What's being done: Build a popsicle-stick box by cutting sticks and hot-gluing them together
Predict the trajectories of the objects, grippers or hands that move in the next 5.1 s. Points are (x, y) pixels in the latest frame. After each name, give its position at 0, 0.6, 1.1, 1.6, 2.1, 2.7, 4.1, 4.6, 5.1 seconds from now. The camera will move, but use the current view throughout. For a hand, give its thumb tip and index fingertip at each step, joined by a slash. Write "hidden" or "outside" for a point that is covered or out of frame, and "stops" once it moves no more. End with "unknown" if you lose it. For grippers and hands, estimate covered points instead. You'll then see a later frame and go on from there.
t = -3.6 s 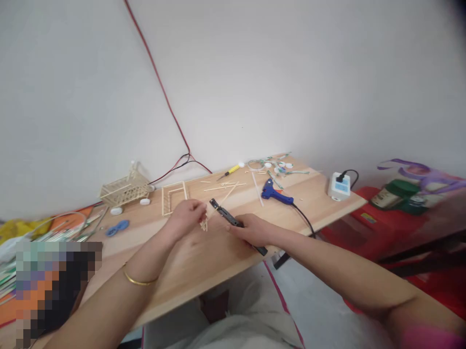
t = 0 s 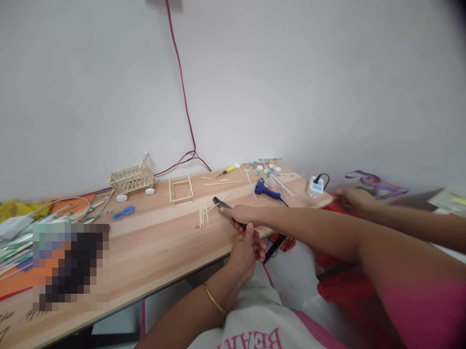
thin wooden stick: (213, 207) (146, 239) (123, 232) (155, 219) (187, 207) (201, 219) (216, 209) stops
longer thin wooden stick: hidden hidden hidden (237, 176) (228, 185) (202, 202) (218, 203) stops
left hand: (251, 222)/(258, 235) (253, 227)/(260, 243) (119, 243)/(120, 238) (141, 224)/(136, 232) (193, 202)/(191, 202) (206, 215)/(205, 212) (216, 213)/(219, 214) stops
right hand: (219, 208)/(234, 225) (221, 206)/(235, 222) (226, 218)/(237, 202) (242, 176)/(243, 176) (233, 177)/(233, 178) (200, 210)/(200, 200) (219, 209)/(221, 211) stops

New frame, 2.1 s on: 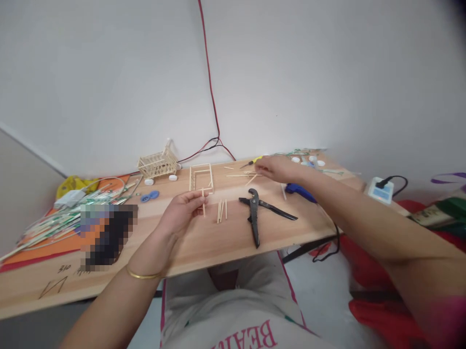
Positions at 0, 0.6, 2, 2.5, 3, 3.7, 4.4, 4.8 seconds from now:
thin wooden stick: (203, 203) (215, 219) (235, 207) (237, 208) (236, 207) (238, 212) (230, 204) (226, 203)
longer thin wooden stick: (251, 180) (217, 201) (237, 201) (239, 203) (237, 202) (240, 205) (233, 199) (229, 197)
left hand: (209, 199)/(208, 197) (221, 216)/(221, 212) (235, 211)/(238, 212) (236, 212)/(241, 212) (236, 213)/(239, 214) (238, 218)/(243, 222) (230, 211)/(234, 213) (226, 210)/(231, 212)
right hand: (259, 171)/(259, 172) (215, 211)/(216, 199) (239, 208)/(240, 210) (240, 209)/(241, 211) (238, 210)/(240, 213) (238, 215)/(242, 217) (232, 209)/(232, 210) (229, 207)/(228, 209)

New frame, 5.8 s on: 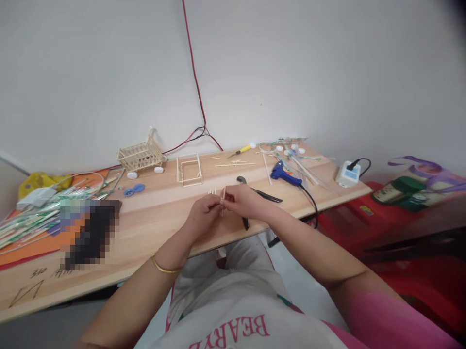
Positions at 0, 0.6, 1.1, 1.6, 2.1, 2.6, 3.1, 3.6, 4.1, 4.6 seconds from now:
longer thin wooden stick: (224, 196) (204, 189) (202, 190) (204, 188) (218, 189) (218, 196) (221, 200) (219, 191) (212, 187) (210, 188)
short wooden stick: hidden (215, 202) (211, 192) (208, 193) (217, 195) (220, 200) (221, 204) (218, 198) (211, 196) (209, 198)
left hand: (224, 207)/(228, 210) (208, 185)/(206, 187) (206, 188)/(204, 190) (211, 190)/(211, 192) (220, 197)/(221, 200) (222, 202)/(221, 205) (222, 206)/(221, 208) (220, 200)/(218, 206) (214, 194)/(216, 196) (215, 193)/(215, 194)
right hand: (226, 203)/(226, 206) (218, 193)/(222, 195) (217, 197)/(221, 195) (208, 195)/(211, 199) (216, 201)/(224, 208) (221, 206)/(224, 211) (221, 209)/(225, 211) (217, 207)/(223, 212) (215, 207)/(221, 201) (255, 207)/(257, 191)

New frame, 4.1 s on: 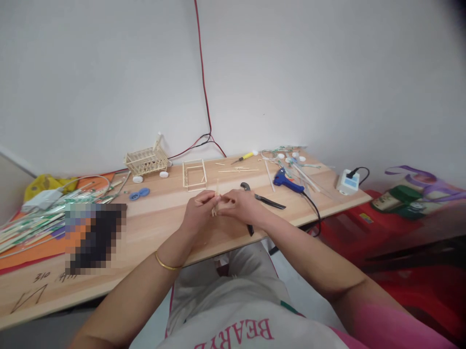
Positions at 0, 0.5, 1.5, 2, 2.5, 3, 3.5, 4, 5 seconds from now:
black cutting pliers: (251, 199) (255, 198) (243, 203) (243, 204) (242, 204) (240, 203) (250, 207) (257, 209) (256, 207)
longer thin wooden stick: (218, 191) (216, 193) (224, 193) (226, 196) (226, 195) (225, 195) (230, 206) stops
short wooden stick: (217, 200) (216, 202) (221, 200) hidden hidden hidden (227, 213) stops
left hand: (221, 198)/(222, 200) (222, 197)/(221, 198) (225, 201)/(229, 204) (226, 203)/(230, 205) (225, 202)/(229, 206) (222, 201)/(228, 201) (236, 204)/(234, 209) stops
right hand: (220, 211)/(226, 205) (259, 211)/(260, 196) (251, 220)/(245, 197) (251, 220)/(244, 203) (249, 218)/(244, 202) (243, 216)/(249, 208) (248, 218)/(258, 223) (244, 211)/(264, 226) (243, 209)/(260, 222)

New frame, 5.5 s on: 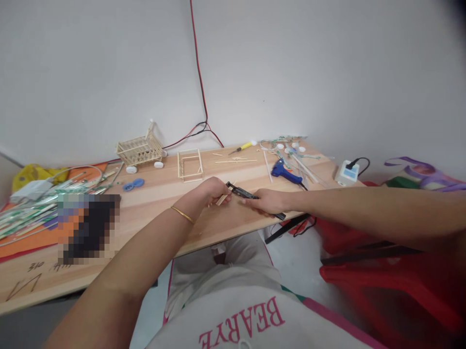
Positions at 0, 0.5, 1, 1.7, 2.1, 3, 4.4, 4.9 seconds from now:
black cutting pliers: (250, 198) (249, 198) (241, 179) (250, 172) (250, 175) (253, 183) (238, 183) (243, 174)
longer thin wooden stick: (224, 198) (222, 196) (226, 180) (231, 158) (229, 161) (227, 175) (204, 170) hidden
short wooden stick: (221, 201) (219, 199) (214, 197) (207, 193) hidden hidden hidden hidden
right hand: (238, 201)/(259, 212) (237, 201)/(256, 212) (234, 181)/(246, 192) (248, 169)/(249, 186) (247, 173)/(249, 187) (247, 175)/(256, 195) (228, 177)/(242, 193) (238, 179)/(253, 185)

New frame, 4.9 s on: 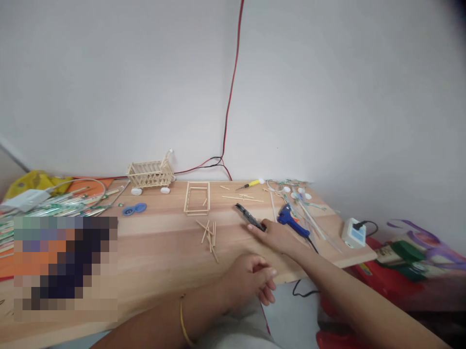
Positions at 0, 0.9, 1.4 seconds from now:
left hand: (280, 273)/(273, 279) (202, 233)/(198, 240) (218, 232)/(209, 237)
right hand: (248, 227)/(260, 233) (217, 258)/(224, 256) (217, 245)/(214, 247)

